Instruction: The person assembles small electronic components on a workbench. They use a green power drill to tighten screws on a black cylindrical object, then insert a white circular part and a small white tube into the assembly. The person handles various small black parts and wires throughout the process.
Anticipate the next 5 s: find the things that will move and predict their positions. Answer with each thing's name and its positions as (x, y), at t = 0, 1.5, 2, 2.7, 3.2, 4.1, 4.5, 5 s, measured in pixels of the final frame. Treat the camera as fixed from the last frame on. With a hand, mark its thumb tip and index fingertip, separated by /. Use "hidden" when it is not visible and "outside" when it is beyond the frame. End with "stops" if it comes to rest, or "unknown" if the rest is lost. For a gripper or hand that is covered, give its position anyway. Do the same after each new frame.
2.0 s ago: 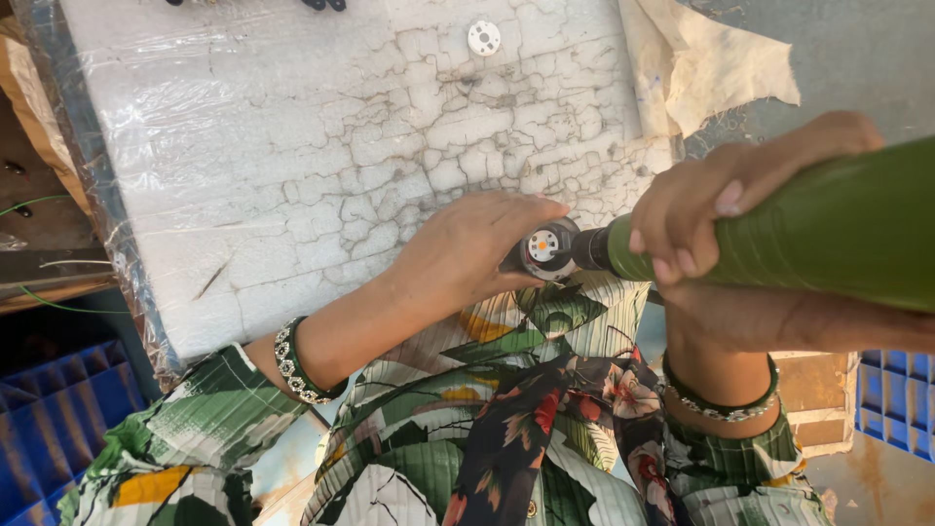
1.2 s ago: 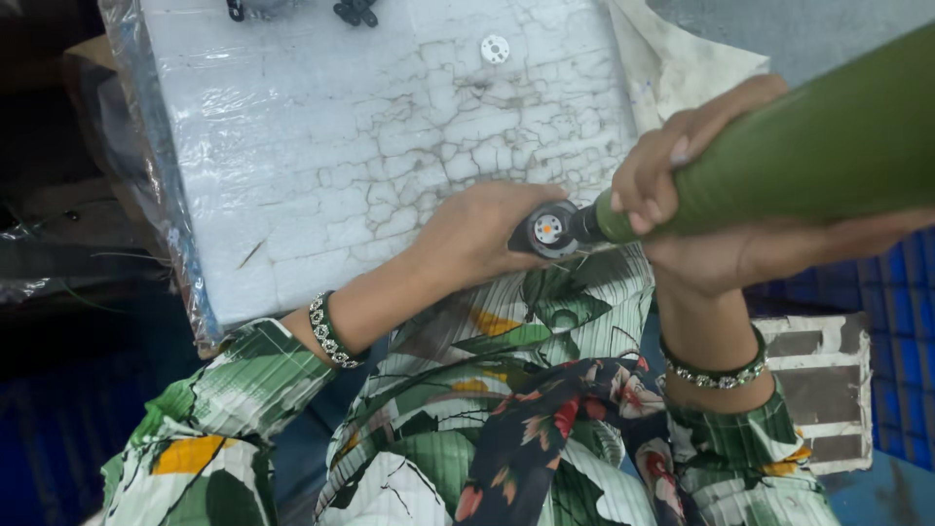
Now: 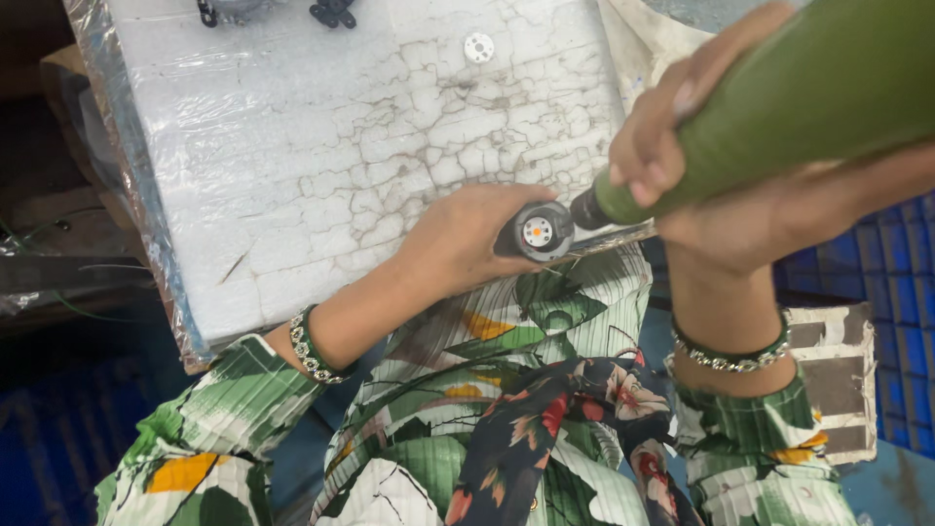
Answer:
black cylindrical LED housing with wire: (539, 232) (544, 231) (534, 238) (545, 249) (545, 245) (546, 245) (549, 249) (554, 256)
off-white cloth: (650, 51) (782, 87) (637, 205) (622, 214) (574, 274) (734, 130) stops
left hand: (539, 270)/(548, 195) (544, 270)/(552, 191) (537, 269)/(550, 201) (529, 279)/(558, 213) (526, 278)/(554, 206) (536, 278)/(560, 207) (539, 289)/(564, 212) (560, 305)/(574, 214)
right hand: outside/(705, 129) (835, 105)/(844, 106) (552, 256)/(547, 230) (604, 282)/(550, 256) (558, 291)/(562, 238) (633, 190)/(664, 149) (611, 235)/(621, 205) (550, 302)/(592, 250)

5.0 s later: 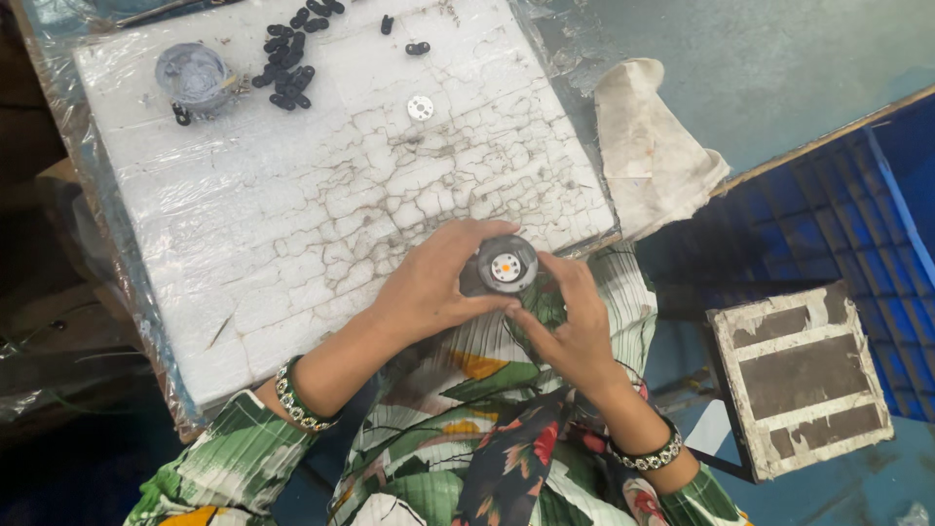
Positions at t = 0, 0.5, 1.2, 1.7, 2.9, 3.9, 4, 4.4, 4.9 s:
black cylindrical LED housing with wire: (504, 266) (483, 251) (458, 212) stops
left hand: (513, 308)/(510, 226) (495, 290)/(488, 224) (467, 257)/(455, 189) (461, 252)/(466, 179) (472, 237)/(460, 170) (475, 228)/(462, 172) (473, 229)/(460, 173) (471, 241)/(458, 175) (469, 250)/(464, 169)
right hand: (512, 310)/(539, 257) (527, 242)/(525, 230) (484, 175)/(486, 167) (496, 203)/(500, 184) (481, 208)/(486, 192) (470, 226)/(478, 211) (476, 225)/(485, 210) (469, 197)/(505, 153) (457, 251)/(475, 175)

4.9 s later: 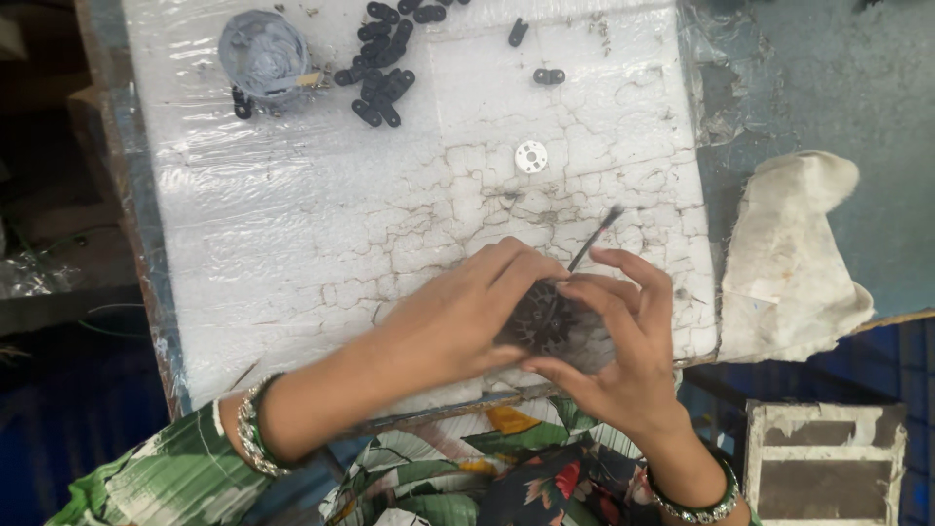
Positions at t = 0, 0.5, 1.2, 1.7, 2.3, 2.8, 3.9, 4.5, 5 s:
black cylindrical LED housing with wire: (541, 316) (534, 326) (547, 335) (547, 333) (564, 334) (555, 330) (544, 314) (549, 319) (550, 320)
left hand: (539, 366)/(557, 274) (464, 126)/(455, 95) (421, 155)/(415, 148) (437, 191)/(436, 184) (524, 346)/(536, 337) (535, 335)/(536, 330) (522, 356)/(547, 319) (520, 351)/(545, 316) (525, 354)/(541, 314)
right hand: (524, 361)/(569, 285) (529, 364)/(560, 300) (527, 367)/(561, 303) (524, 365)/(561, 298) (529, 361)/(561, 291) (525, 360)/(559, 288) (604, 46)/(609, 42) (578, 333)/(588, 324) (593, 371)/(586, 347)

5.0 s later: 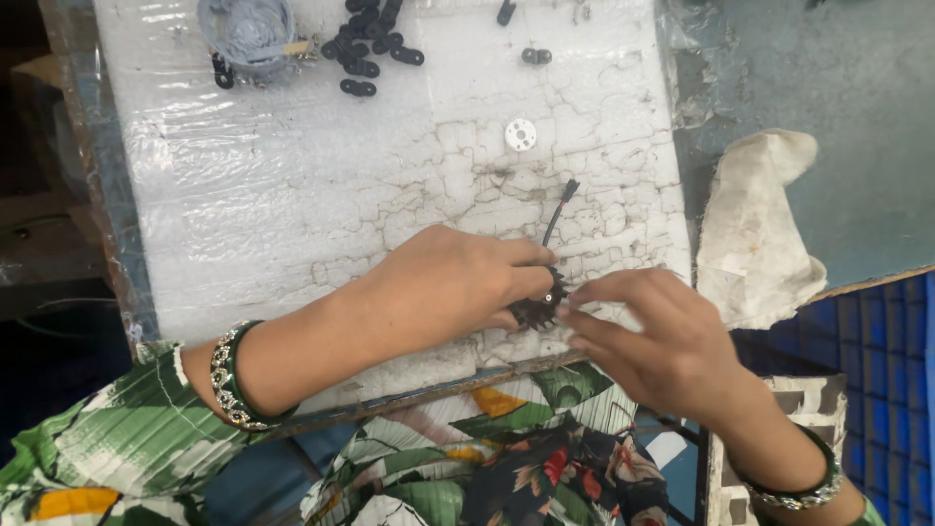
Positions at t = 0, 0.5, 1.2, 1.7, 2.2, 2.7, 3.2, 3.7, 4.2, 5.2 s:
green electric screwdriver: hidden hidden (772, 242) (741, 281) (727, 282) (751, 294) (816, 306) (802, 308) (791, 309) (813, 297)
black cylindrical LED housing with wire: (538, 298) (551, 307) (537, 288) (542, 282) (537, 283) (540, 283) stops
left hand: (513, 331)/(529, 292) (527, 337)/(554, 302) (519, 318)/(546, 274) (518, 309)/(550, 270) (514, 310)/(547, 269) (515, 303)/(541, 268) (517, 312)/(545, 264) (517, 308)/(545, 261) stops
right hand: (579, 346)/(572, 321) outside (883, 258)/(887, 282) (830, 328)/(852, 342) (786, 320)/(819, 321) outside/(831, 246) outside/(921, 285) outside/(861, 270) outside/(872, 281) outside/(918, 289)

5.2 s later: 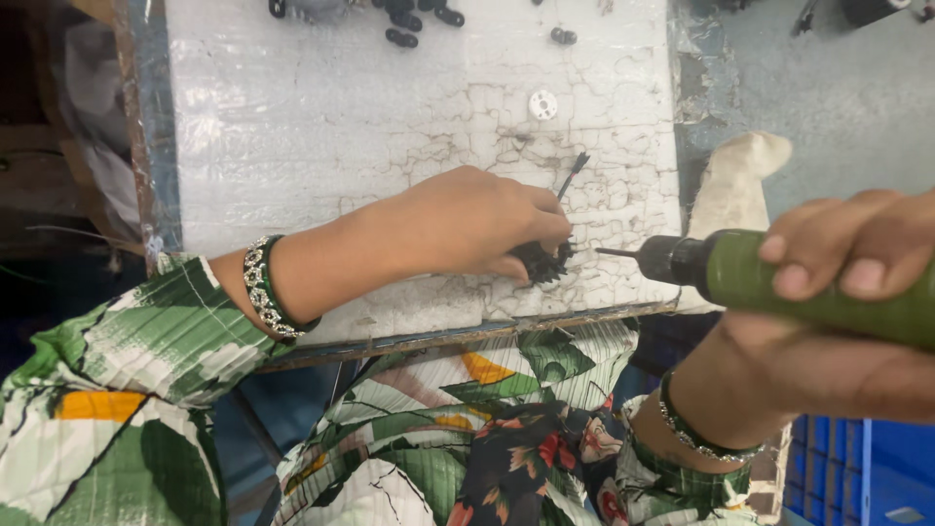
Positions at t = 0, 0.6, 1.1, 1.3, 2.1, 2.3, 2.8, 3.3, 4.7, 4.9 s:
green electric screwdriver: (796, 281) outside outside outside outside (898, 272) (826, 278) (766, 273) (800, 242) (802, 268)
left hand: (524, 282)/(549, 239) (562, 38)/(572, 15) outside (570, 225)/(585, 199) (532, 247)/(568, 246) (527, 247)/(567, 247) (521, 316)/(570, 255) (522, 296)/(556, 250) (517, 291)/(548, 226) (516, 290)/(546, 228)
right hand: outside/(888, 272) (910, 269)/(873, 190) (908, 304)/(881, 233) (903, 338)/(909, 246) outside/(869, 248) outside/(862, 248) outside/(881, 215) (923, 371)/(818, 225) (761, 198)/(812, 171) (765, 217)/(806, 204)

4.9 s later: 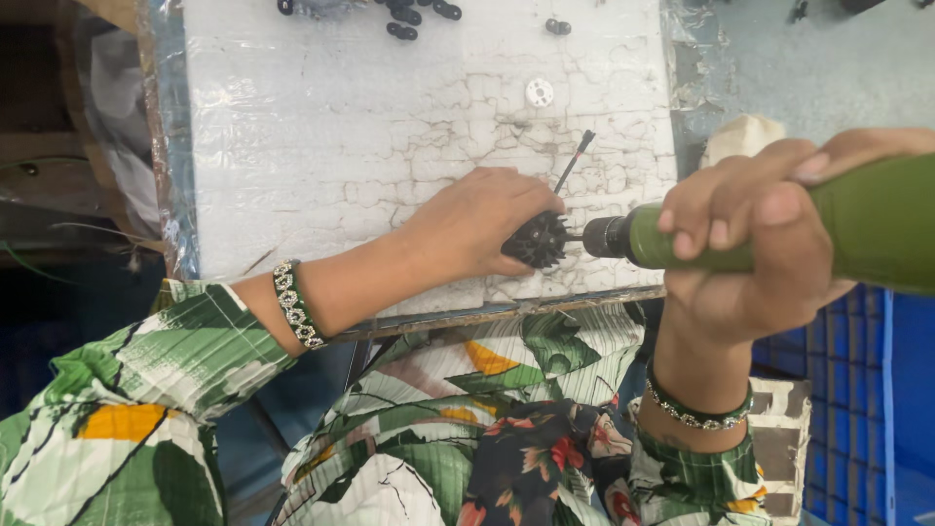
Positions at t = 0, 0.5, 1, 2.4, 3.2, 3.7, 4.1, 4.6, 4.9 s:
green electric screwdriver: (811, 229) (791, 216) (788, 228) hidden hidden hidden hidden hidden hidden
black cylindrical LED housing with wire: (536, 240) (536, 241) (538, 238) (551, 191) (866, 67) outside outside outside (835, 3)
left hand: (527, 270)/(556, 208) (527, 273)/(554, 210) (531, 271)/(552, 210) (512, 147)/(575, 199) (550, 220)/(569, 254) (558, 261)/(561, 270) (552, 285)/(558, 281) (547, 294)/(556, 284) (548, 292)/(556, 283)
right hand: (774, 182)/(815, 167) (765, 177)/(818, 141) (710, 181)/(766, 172) (539, 241)/(604, 151) (823, 88)/(903, 43) outside outside (780, 30)/outside outside

